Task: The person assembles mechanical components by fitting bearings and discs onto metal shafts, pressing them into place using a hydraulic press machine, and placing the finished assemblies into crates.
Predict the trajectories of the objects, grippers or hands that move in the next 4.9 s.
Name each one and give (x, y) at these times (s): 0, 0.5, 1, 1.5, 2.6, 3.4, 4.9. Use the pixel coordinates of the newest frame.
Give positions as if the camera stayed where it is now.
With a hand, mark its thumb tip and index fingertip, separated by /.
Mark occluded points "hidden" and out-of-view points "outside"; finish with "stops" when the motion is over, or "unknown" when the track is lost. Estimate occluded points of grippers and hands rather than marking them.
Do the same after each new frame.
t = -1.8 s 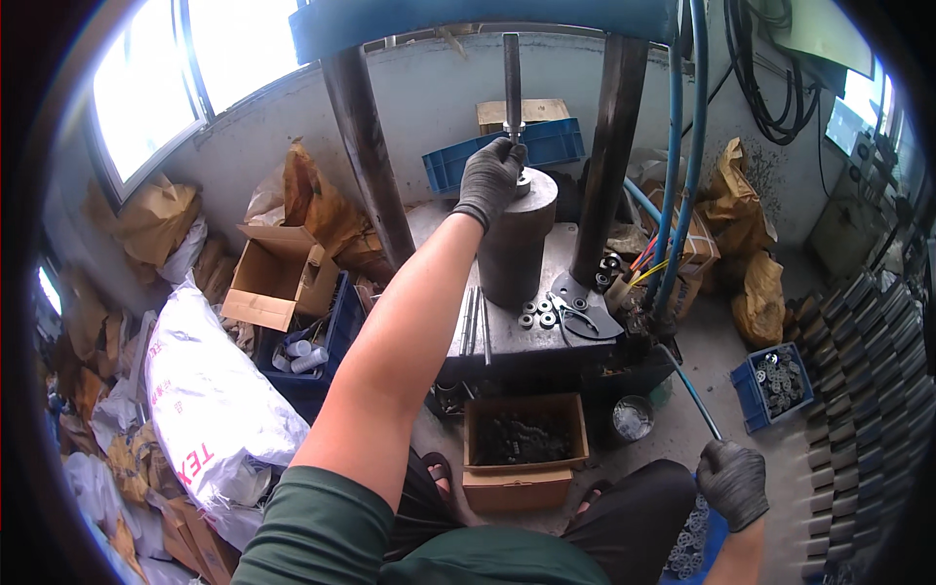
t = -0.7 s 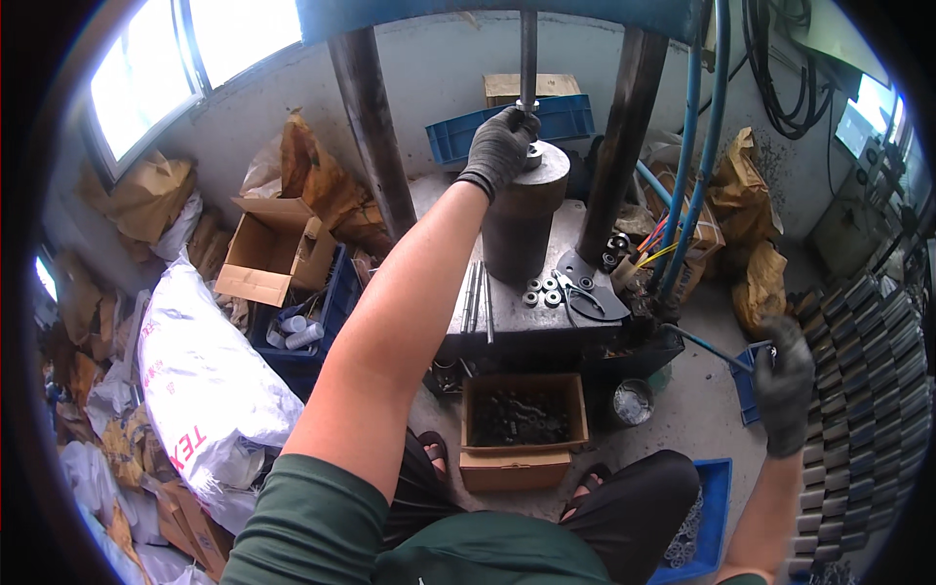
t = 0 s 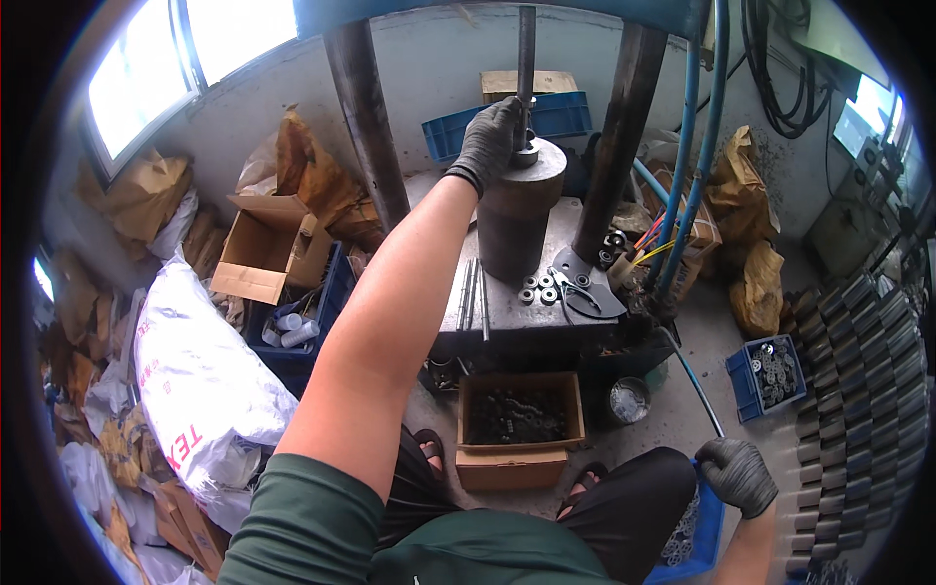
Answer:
press control lever with ball knob: (695, 385) (693, 369) (698, 373) (700, 376) (723, 291) (722, 364) (722, 364)
steel pressing tube: (526, 56) (524, 62) (528, 69) (524, 70) (521, 66) (516, 259) (509, 311)
shaft assembly with disc and bearing: (524, 145) (521, 145) (524, 146) (523, 148) (522, 145) (520, 363) (523, 370)
left hand: (519, 98)/(530, 114) (523, 102)/(527, 116) (524, 113)/(529, 122) (524, 114)/(528, 124) (530, 113)/(532, 111) (519, 304)/(535, 328) (525, 354)/(529, 353)
right hand: (710, 460)/(703, 451) (724, 441)/(716, 412) (717, 441)/(712, 427) (719, 440)/(714, 429) (763, 192)/(765, 187) (765, 232)/(768, 230) (543, 379)/(527, 363)

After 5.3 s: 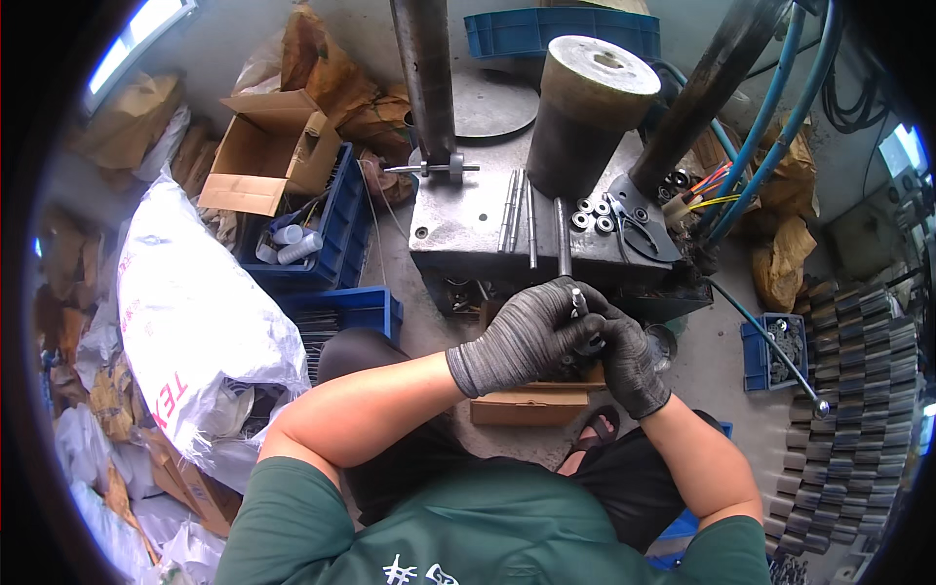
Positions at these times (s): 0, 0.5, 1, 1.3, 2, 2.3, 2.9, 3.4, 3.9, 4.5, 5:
shaft assembly with disc and bearing: (582, 322) (503, 225) (455, 193) (456, 189) (453, 180) (452, 194) stops
thin steel shaft: (506, 211) (506, 211) (506, 211) (506, 211) (506, 211) (506, 211) (515, 202) (503, 205) (612, 288) (615, 302) (615, 303)
small ring bearing: (604, 225) (604, 225) (604, 225) (604, 225) (604, 225) (604, 225) (602, 224) (610, 251) (639, 263) (640, 270) (637, 275)
left hand: (602, 322)/(599, 307) (474, 189)/(479, 194) (379, 186)/(382, 188) (458, 181)/(429, 172) (466, 173)/(437, 169) (496, 217)/(479, 191) (507, 264)/(500, 239) (488, 220)/(490, 220) (587, 330)/(594, 320) (592, 345)/(597, 330) (594, 345)/(598, 330)
right hand: (598, 322)/(570, 289) (619, 293)/(599, 281) (604, 292)/(588, 273) (616, 289)/(601, 271) (613, 292)/(600, 265) (616, 273)/(614, 256) (596, 266)/(594, 234) (607, 253)/(614, 239) (646, 265)/(641, 243) (659, 268)/(650, 251) (648, 267)/(633, 257)

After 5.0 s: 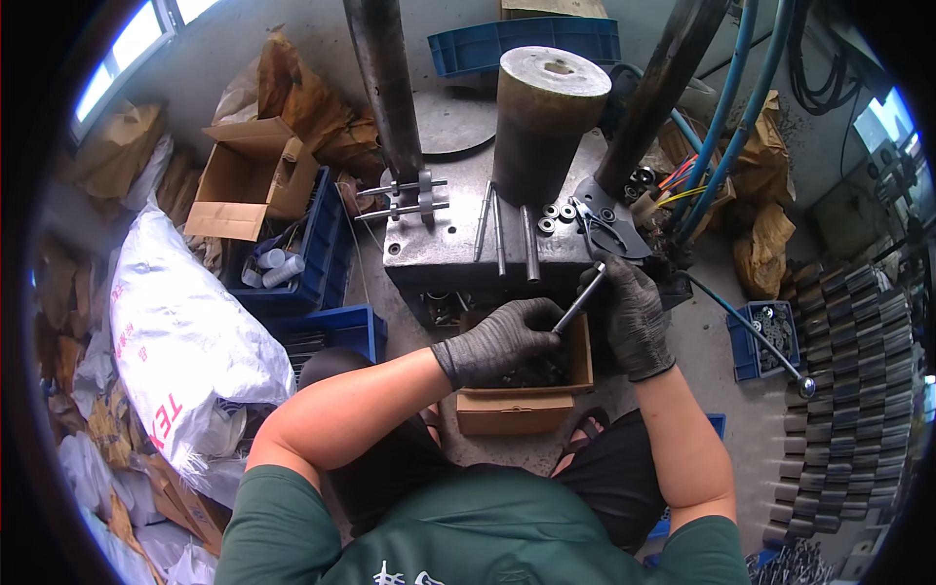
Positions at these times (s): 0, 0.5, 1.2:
thin steel shaft: (578, 301) (579, 286) (479, 230)
left hand: (561, 344)/(566, 330) (552, 332)/(558, 310) (482, 241)/(475, 215)
right hand: (610, 262)/(595, 255) (591, 268)/(567, 271) (588, 219)/(584, 219)

